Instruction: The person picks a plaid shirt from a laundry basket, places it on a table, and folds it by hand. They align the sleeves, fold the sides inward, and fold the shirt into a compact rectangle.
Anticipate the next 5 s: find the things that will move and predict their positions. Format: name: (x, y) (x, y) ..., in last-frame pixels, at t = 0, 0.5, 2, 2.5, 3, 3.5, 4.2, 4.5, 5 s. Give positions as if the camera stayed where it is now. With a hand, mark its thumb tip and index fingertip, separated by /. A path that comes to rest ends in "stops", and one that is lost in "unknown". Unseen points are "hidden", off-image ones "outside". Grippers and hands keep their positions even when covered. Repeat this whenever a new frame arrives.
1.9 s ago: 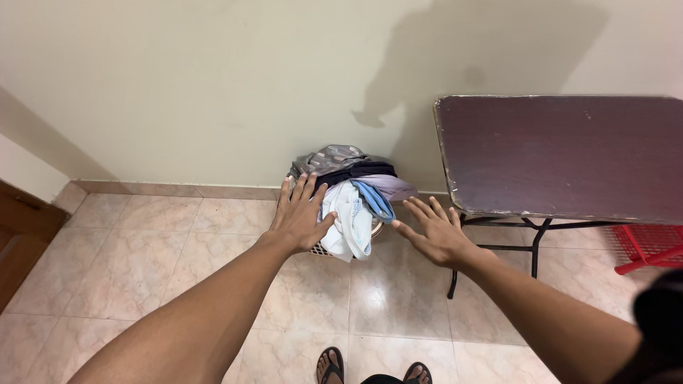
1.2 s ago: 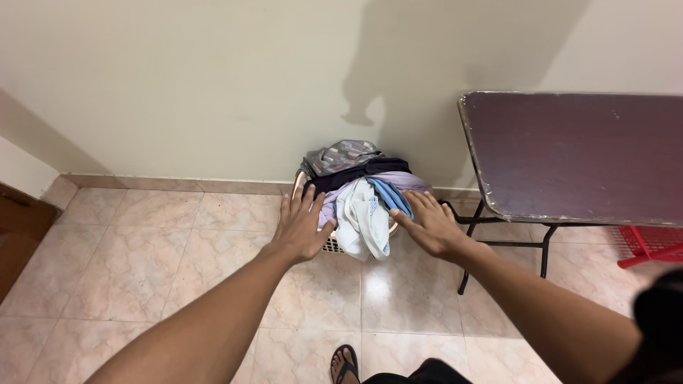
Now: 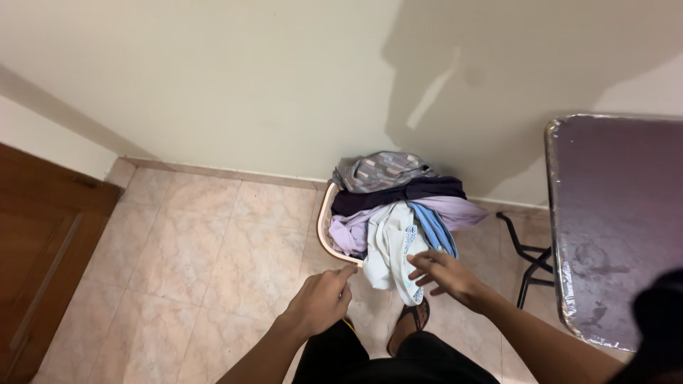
gray plaid shirt: (381, 171) (381, 171) (373, 182) (398, 152) (414, 117) outside (640, 3) outside outside
left hand: (345, 289)/(353, 267) (330, 271)/(331, 258) (377, 196)/(381, 191) (409, 195)/(416, 181) (405, 197)/(348, 125) outside unknown
right hand: (415, 257)/(410, 262) (381, 234)/(381, 241) (378, 196)/(377, 196) (434, 170)/(419, 168) (493, 92)/(465, 93) outside outside/(627, 122) outside outside

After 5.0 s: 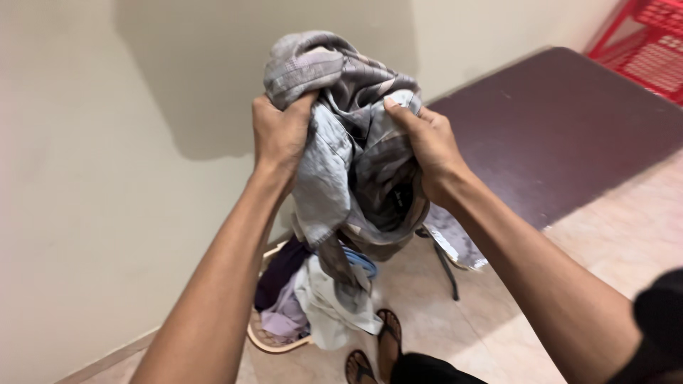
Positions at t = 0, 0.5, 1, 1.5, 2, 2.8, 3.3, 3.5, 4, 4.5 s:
gray plaid shirt: (347, 149) (439, 140) (669, 59) (674, 24) (601, 65) (578, 68) (619, 48) (607, 58) (591, 70) (579, 75)
left hand: (315, 83)/(321, 79) (420, 46)/(427, 39) outside outside (480, 56)/(463, 59) (610, 76)/(592, 91) (638, 54)/(626, 57) (635, 66)/(614, 71) (640, 61)/(625, 64) (636, 59)/(625, 65)
right hand: (392, 102)/(383, 115) (511, 81)/(495, 85) outside outside outside (666, 26)/(659, 24) outside outside (643, 69)/(627, 66) (624, 77)/(621, 76)

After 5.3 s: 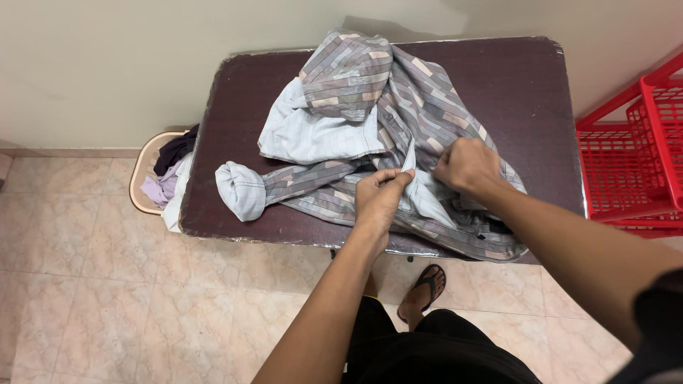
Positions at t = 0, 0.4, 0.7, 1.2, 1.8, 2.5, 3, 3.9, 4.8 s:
left hand: (412, 173)/(411, 174) (426, 168)/(424, 169) (431, 166)/(429, 165) (425, 169)/(420, 163) (422, 177)/(414, 164) (413, 161)/(424, 157) (422, 168)/(419, 163) (423, 177)/(417, 163) (421, 161)/(422, 162)
right hand: (440, 170)/(442, 169) (449, 159)/(447, 161) (444, 163)/(446, 162) (440, 161)/(440, 164) (433, 166)/(434, 170) (435, 161)/(431, 172) (433, 163)/(426, 169) (429, 167)/(429, 176) (425, 164)/(428, 173)

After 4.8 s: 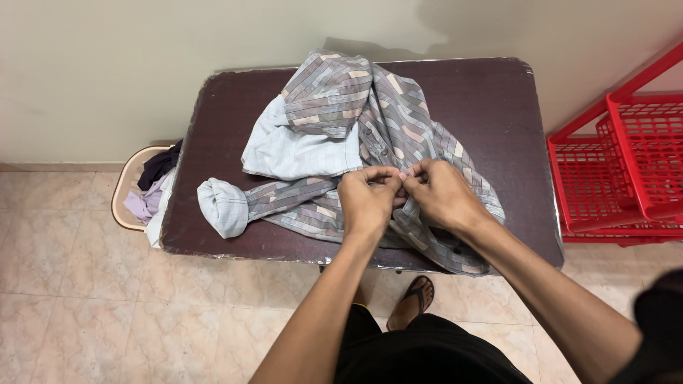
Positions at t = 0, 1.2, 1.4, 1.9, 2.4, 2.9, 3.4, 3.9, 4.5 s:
gray plaid shirt: (356, 160) (352, 158) (352, 157) (354, 161) (356, 167) (374, 176) (392, 169) (385, 167) (380, 173)
left hand: (401, 175)/(401, 175) (390, 180)/(388, 180) (389, 175)/(388, 174) (400, 175)/(401, 167) (341, 175)/(317, 156) (331, 145)/(334, 136) (260, 153)/(247, 146) (326, 157)/(327, 151) (361, 192)/(359, 160)
right hand: (405, 178)/(408, 186) (405, 188)/(409, 179) (405, 184)/(407, 174) (414, 171)/(407, 181) (445, 168)/(437, 178) (496, 197)/(487, 197) (552, 145)/(560, 133) (382, 163)/(380, 133) (370, 187)/(361, 165)

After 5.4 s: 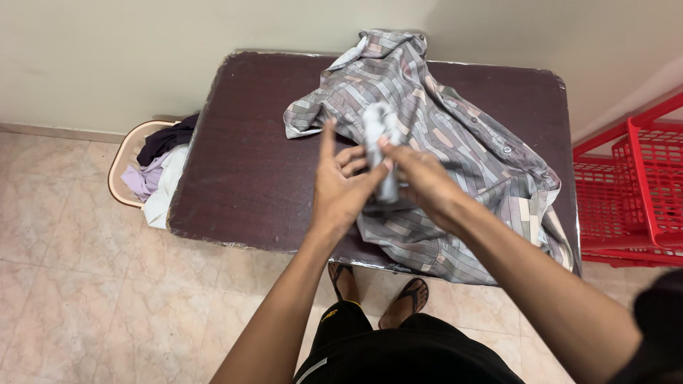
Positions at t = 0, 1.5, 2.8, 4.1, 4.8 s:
gray plaid shirt: (427, 165) (428, 179) (433, 176) (424, 182) (428, 183)
left hand: (380, 161)/(335, 126) (386, 140)/(388, 137) (391, 129)/(383, 127) (450, 153)/(401, 121) (355, 148)/(349, 150)
right hand: (386, 139)/(371, 161) (465, 132)/(432, 133) (452, 133)/(439, 141) (458, 136)/(439, 144) (471, 109)/(471, 118)

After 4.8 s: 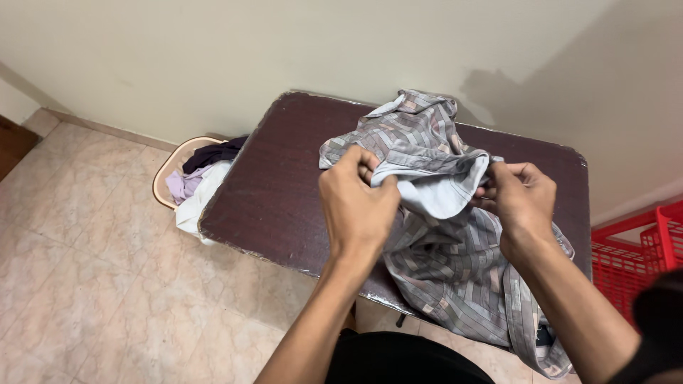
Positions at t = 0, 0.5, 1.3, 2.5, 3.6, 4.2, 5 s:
gray plaid shirt: (446, 222) (450, 220) (444, 204) (443, 202) (448, 210) (448, 206) (442, 208)
left hand: (385, 177)/(380, 177) (376, 161)/(378, 160) (419, 164)/(425, 161) (411, 156)/(424, 162) (381, 179)/(385, 171) (399, 196)/(378, 184) (375, 179)/(381, 196)
right hand: (495, 163)/(494, 171) (497, 174)/(505, 168) (487, 175)/(469, 171) (475, 175)/(450, 172) (457, 210)/(441, 187) (420, 220)/(417, 225) (419, 205)/(424, 197)

